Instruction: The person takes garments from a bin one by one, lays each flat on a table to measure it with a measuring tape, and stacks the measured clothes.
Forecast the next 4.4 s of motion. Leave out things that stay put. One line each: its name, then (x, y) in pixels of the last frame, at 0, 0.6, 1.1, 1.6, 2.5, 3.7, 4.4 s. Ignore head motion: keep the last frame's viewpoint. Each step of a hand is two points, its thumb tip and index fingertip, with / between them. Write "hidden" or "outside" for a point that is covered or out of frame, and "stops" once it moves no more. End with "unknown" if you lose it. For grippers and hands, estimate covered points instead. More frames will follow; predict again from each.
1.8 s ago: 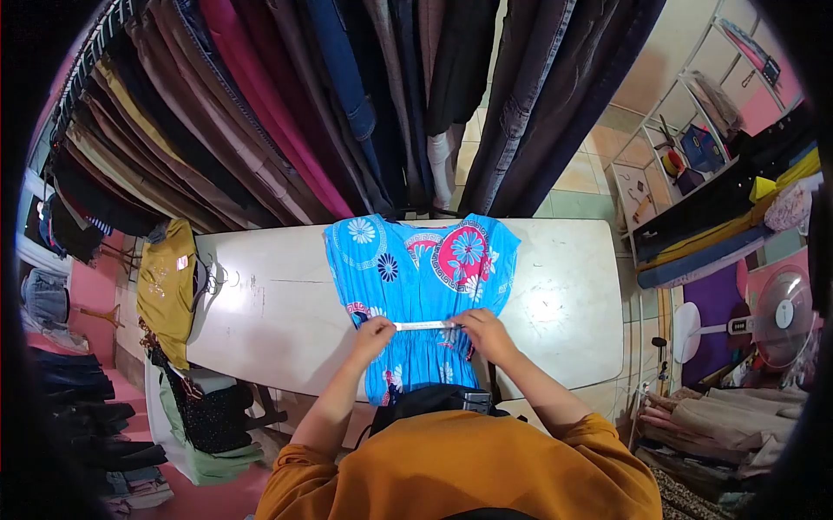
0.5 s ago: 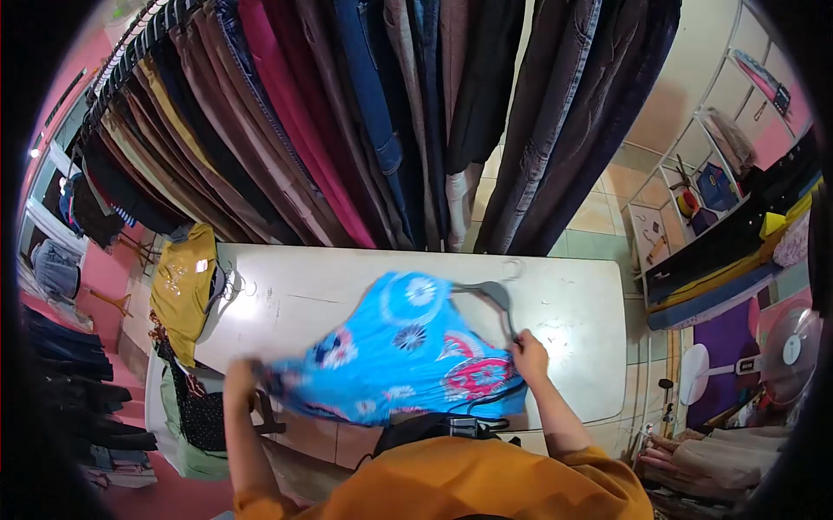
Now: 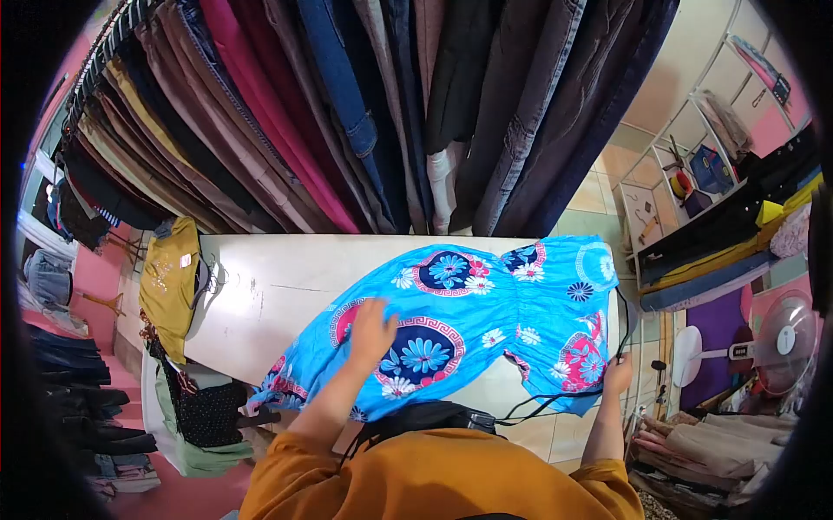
blue floral dress on hanger: (442, 325) (437, 334) (418, 311) (421, 299) (418, 310) stops
retractable measuring tape: (617, 361) (565, 331) (477, 341) (399, 370) (342, 337) (421, 318) (426, 319)
left hand: (395, 318)/(386, 302) (314, 304)/(303, 287) (306, 282)/(292, 261) (227, 218)/(220, 207) (279, 334)/(278, 321) (214, 299)/(215, 297) (320, 337)/(309, 309)
right hand: (616, 358)/(621, 358) (556, 334)/(570, 312) (467, 348)/(480, 324) (400, 373)/(398, 368) (340, 341)/(338, 328) (423, 329)/(418, 322) (428, 328)/(423, 317)

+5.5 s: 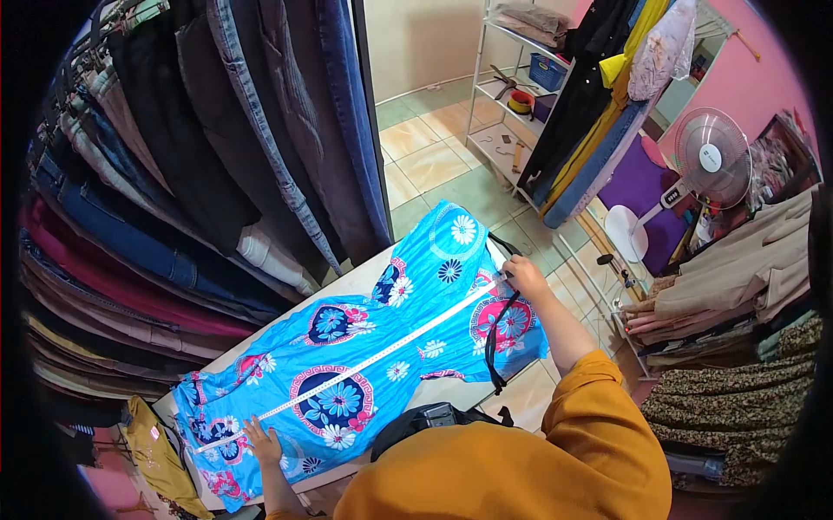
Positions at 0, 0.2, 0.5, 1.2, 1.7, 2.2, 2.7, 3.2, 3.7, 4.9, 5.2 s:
blue floral dress on hanger: (358, 357) (358, 357) (358, 357) (348, 356) (312, 397) (308, 400) (315, 410) (283, 473) outside (153, 448) (153, 448)
retractable measuring tape: (505, 277) (496, 279) (441, 332) (545, 289) (543, 265) (467, 275) stops
left hand: (271, 431)/(251, 416) (287, 427)/(267, 413) (360, 412)/(344, 387) (333, 382)/(327, 379) (265, 455)/(258, 451) (279, 461)/(249, 470) (284, 486)/(273, 486) outside unknown
right hand: (510, 277)/(507, 270) (500, 281)/(497, 274) (448, 331)/(440, 329) (545, 295)/(549, 284) (542, 267)/(551, 256) (424, 329)/(436, 320) (396, 338)/(398, 331) (256, 470)/(253, 464) (192, 492)/(188, 489) (196, 453)/(198, 446) (205, 491)/(204, 489)

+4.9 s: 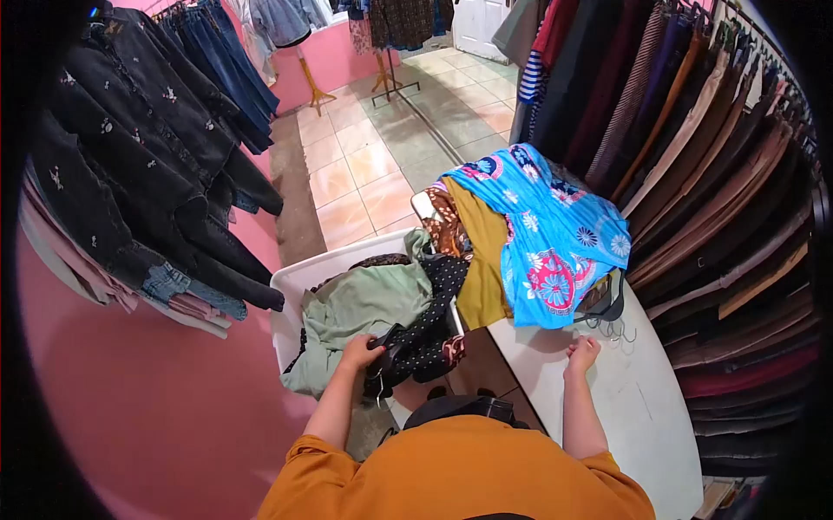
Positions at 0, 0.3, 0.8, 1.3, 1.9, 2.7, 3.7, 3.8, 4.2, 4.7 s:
retractable measuring tape: outside outside outside outside outside outside outside outside (680, 518) (652, 494)
light green dress on hanger: (362, 309) (362, 304) (404, 347) outside outside (632, 475) (639, 466) stops
left hand: (385, 350)/(373, 340) (381, 340)/(371, 338) (507, 333)/(509, 326) (618, 503)/(635, 491) outside (645, 447)/(662, 432) (645, 441)/(657, 421) (638, 442)/(650, 423) (646, 463)/(658, 449) (651, 487)/(647, 487)
right hand: (580, 336)/(587, 337) (541, 353)/(542, 349) (466, 408)/(474, 377) outside unknown

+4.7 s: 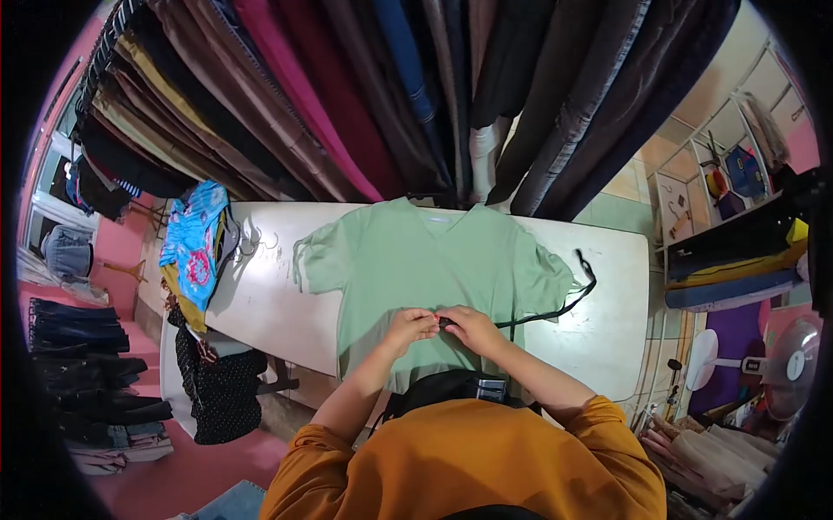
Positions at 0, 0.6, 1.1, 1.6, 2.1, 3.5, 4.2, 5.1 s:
retractable measuring tape: (445, 322) (543, 315) (492, 313) (478, 207) (473, 260) (624, 370) (405, 320) (344, 299)
light green dress on hanger: (427, 286) (427, 286) (427, 286) (429, 291) (419, 325) (445, 287) (452, 289) (452, 289)
left hand: (433, 316)/(437, 317) (342, 284)/(339, 287) (389, 311)/(389, 309) (342, 367)/(330, 360) (340, 414)/(334, 396) (328, 364)/(296, 356) (288, 346)/(267, 333) (335, 296)/(338, 298)
right hand: (448, 329)/(441, 312) (550, 322)/(543, 314) (495, 321)/(488, 308) (475, 210)/(483, 206) (478, 266)/(481, 261) (626, 365)/(638, 360) (401, 322)/(402, 307) (344, 308)/(336, 295)

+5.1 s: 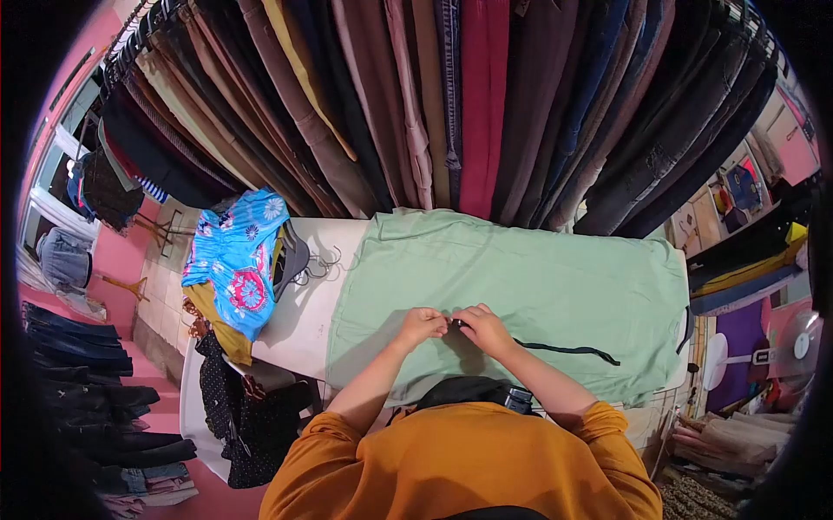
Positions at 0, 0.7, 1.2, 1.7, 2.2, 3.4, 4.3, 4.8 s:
retractable measuring tape: (459, 321) (630, 327) (685, 331) (692, 326) (689, 330) (698, 351) (674, 337) (674, 337)
light green dress on hanger: (508, 299) (508, 299) (508, 299) (508, 299) (508, 299) (494, 305) (480, 319) (343, 369)
left hand: (444, 319)/(446, 321) (341, 288)/(337, 288) (331, 283)/(329, 286) (329, 283)/(326, 287) (371, 289)/(369, 289) (462, 320)/(457, 318) (419, 398)/(411, 389) (361, 469)/(292, 444)
right hand: (465, 330)/(458, 316) (632, 335)/(630, 323) (679, 341)/(681, 330) (686, 340)/(686, 330) (679, 342)/(682, 330) (700, 351)/(705, 350) (635, 321)/(640, 314) outside/(252, 501)

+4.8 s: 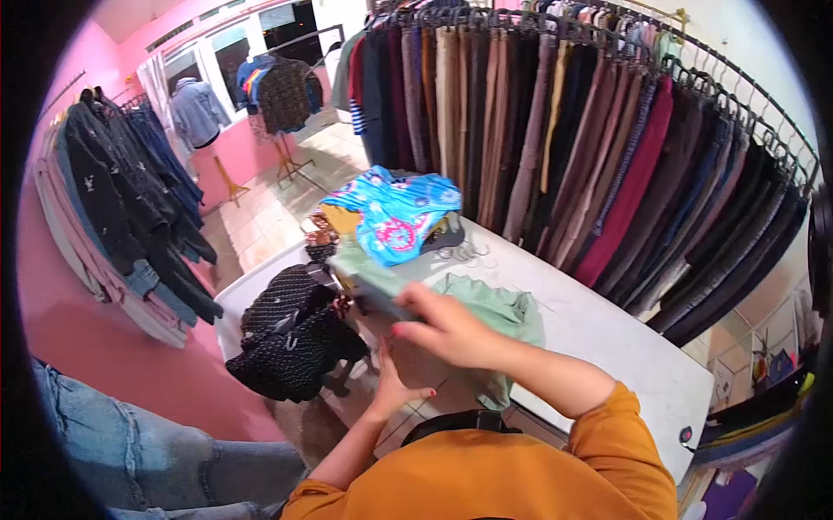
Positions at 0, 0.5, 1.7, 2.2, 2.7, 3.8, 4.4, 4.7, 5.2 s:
light green dress on hanger: (456, 318) (230, 335) (355, 194) (383, 213) stops
black polka-dot garment on hanger: (293, 331) (293, 331) (293, 331) (288, 301) (291, 307) (367, 333) (408, 399) (407, 388) (463, 401)
left hand: (433, 390)/(386, 339) (263, 342)/(229, 356) (256, 148)/(250, 129) (282, 318)/(281, 318) (301, 321)/(300, 318) (437, 352)/(430, 353) (380, 409)/(377, 401) (386, 383)/(386, 378) (475, 361)/(480, 371)
right hand: (400, 329)/(401, 307) (220, 233)/(214, 234) (451, 220)/(450, 224) (459, 257)/(465, 259) (416, 277)/(421, 273) (450, 435)/(455, 427) (469, 442)/(472, 436) (464, 430)/(467, 423) (503, 428)/(526, 425)

